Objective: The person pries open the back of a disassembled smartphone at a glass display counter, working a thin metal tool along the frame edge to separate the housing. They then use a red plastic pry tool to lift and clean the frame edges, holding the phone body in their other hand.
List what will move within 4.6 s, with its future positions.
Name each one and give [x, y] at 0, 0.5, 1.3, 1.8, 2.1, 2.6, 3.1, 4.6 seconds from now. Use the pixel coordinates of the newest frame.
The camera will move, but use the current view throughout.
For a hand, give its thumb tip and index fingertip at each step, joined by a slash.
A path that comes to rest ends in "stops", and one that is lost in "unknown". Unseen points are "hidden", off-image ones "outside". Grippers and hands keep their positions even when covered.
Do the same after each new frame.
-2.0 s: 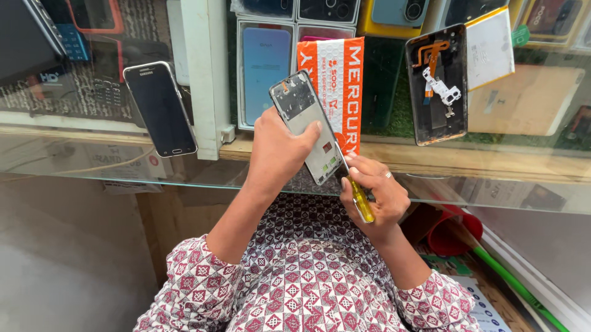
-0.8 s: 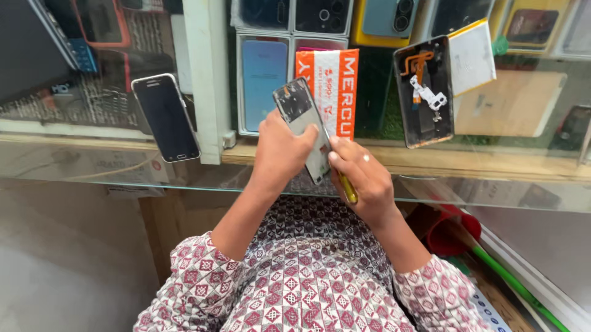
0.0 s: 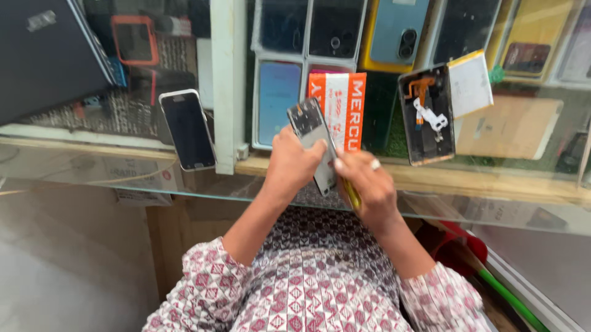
grey smartphone frame: [316, 148] [315, 146] [317, 144] [318, 144] [317, 144] [316, 142] [313, 147] [465, 273]
yellow-handled screwdriver: [345, 183] [345, 175] [339, 154] [338, 152] [338, 151] [336, 142] [366, 123] [378, 125]
left hand: [321, 139]/[320, 136] [322, 139]/[317, 130] [322, 136]/[319, 128] [324, 136]/[319, 127] [322, 135]/[321, 123] [324, 131]/[319, 121] [320, 138]/[319, 130] [465, 236]/[475, 184]
right hand: [339, 174]/[338, 162] [338, 166]/[337, 155] [330, 147]/[331, 135] [331, 148]/[331, 131] [329, 144]/[331, 131] [328, 139]/[327, 124] [351, 123]/[374, 129] outside

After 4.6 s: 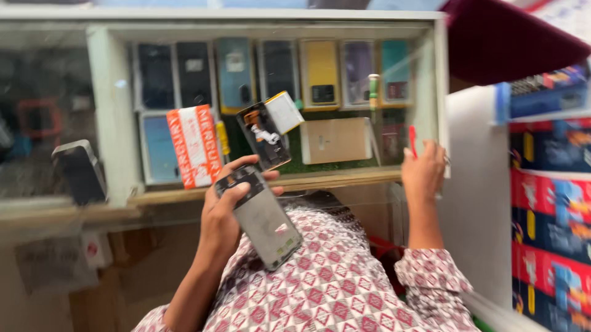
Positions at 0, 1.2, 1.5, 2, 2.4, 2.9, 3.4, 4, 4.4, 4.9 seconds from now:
grey smartphone frame: [260, 217] [213, 223] [228, 223] [225, 218] [227, 217] [228, 219] [230, 215] [226, 216] [224, 220] [224, 210]
red toothbrush: [415, 155] [249, 196] [249, 183] [283, 214] [300, 226] [290, 217] [308, 226] [278, 201] [284, 218] [299, 218]
left hand: [244, 187]/[254, 159] [200, 190]/[211, 170] [211, 193]/[221, 176] [209, 185]/[222, 163] [211, 185]/[222, 162] [208, 192]/[223, 171] [212, 188]/[226, 166] [208, 191]/[220, 163] [207, 195]/[221, 167] [196, 188]/[210, 157]
right hand: [408, 149]/[423, 140] [250, 187]/[261, 197] [256, 180]/[264, 190] [272, 205]/[284, 212] [298, 221]/[314, 224] [283, 213]/[299, 216] [293, 220]/[308, 219] [275, 197]/[293, 201] [279, 215]/[292, 215] [286, 220]/[283, 208]

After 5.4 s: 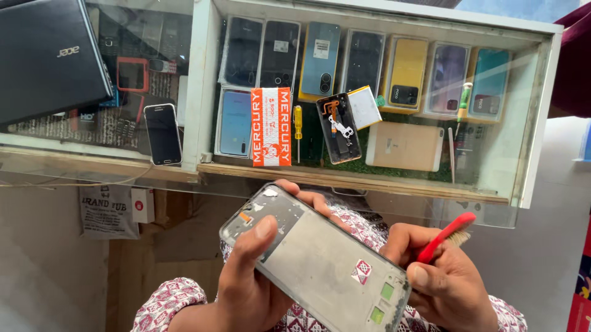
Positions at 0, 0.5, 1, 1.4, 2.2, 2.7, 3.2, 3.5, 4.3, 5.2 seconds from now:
grey smartphone frame: [316, 261] [284, 200] [289, 193] [285, 182] [268, 176] [264, 189] [302, 200] [309, 256] [320, 256] [329, 250]
red toothbrush: [425, 258] [382, 212] [349, 194] [347, 183] [370, 175] [349, 177] [383, 192] [384, 199] stops
left hand: [266, 220]/[297, 187] [264, 176]/[280, 153] [275, 179]/[283, 147] [276, 177]/[281, 143] [261, 173]/[260, 130] [255, 189]/[252, 138] [315, 256]/[276, 169] [286, 182]/[326, 166] [331, 225]/[364, 210] [334, 224]/[364, 193]
right hand: [421, 269]/[396, 270] [368, 200]/[371, 214] [339, 192]/[345, 198] [341, 181]/[350, 194] [362, 180]/[358, 182] [344, 169]/[346, 179] [361, 184]/[358, 191] [354, 210]/[355, 213] [365, 188]/[376, 194] [360, 194]/[384, 204]

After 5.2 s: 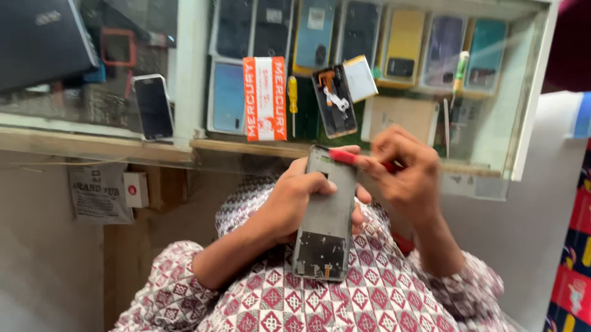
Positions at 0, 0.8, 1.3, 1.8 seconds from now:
grey smartphone frame: [325, 213] [328, 211] [318, 234] [322, 242]
red toothbrush: [377, 164] [389, 163] [463, 165] [430, 133]
left hand: [330, 187]/[359, 158] [331, 181]/[364, 154] [336, 198]/[395, 209] [337, 210]/[395, 222]
right hand: [356, 160]/[379, 169] [385, 150]/[404, 161] [451, 159]/[440, 165] [418, 121]/[418, 124]

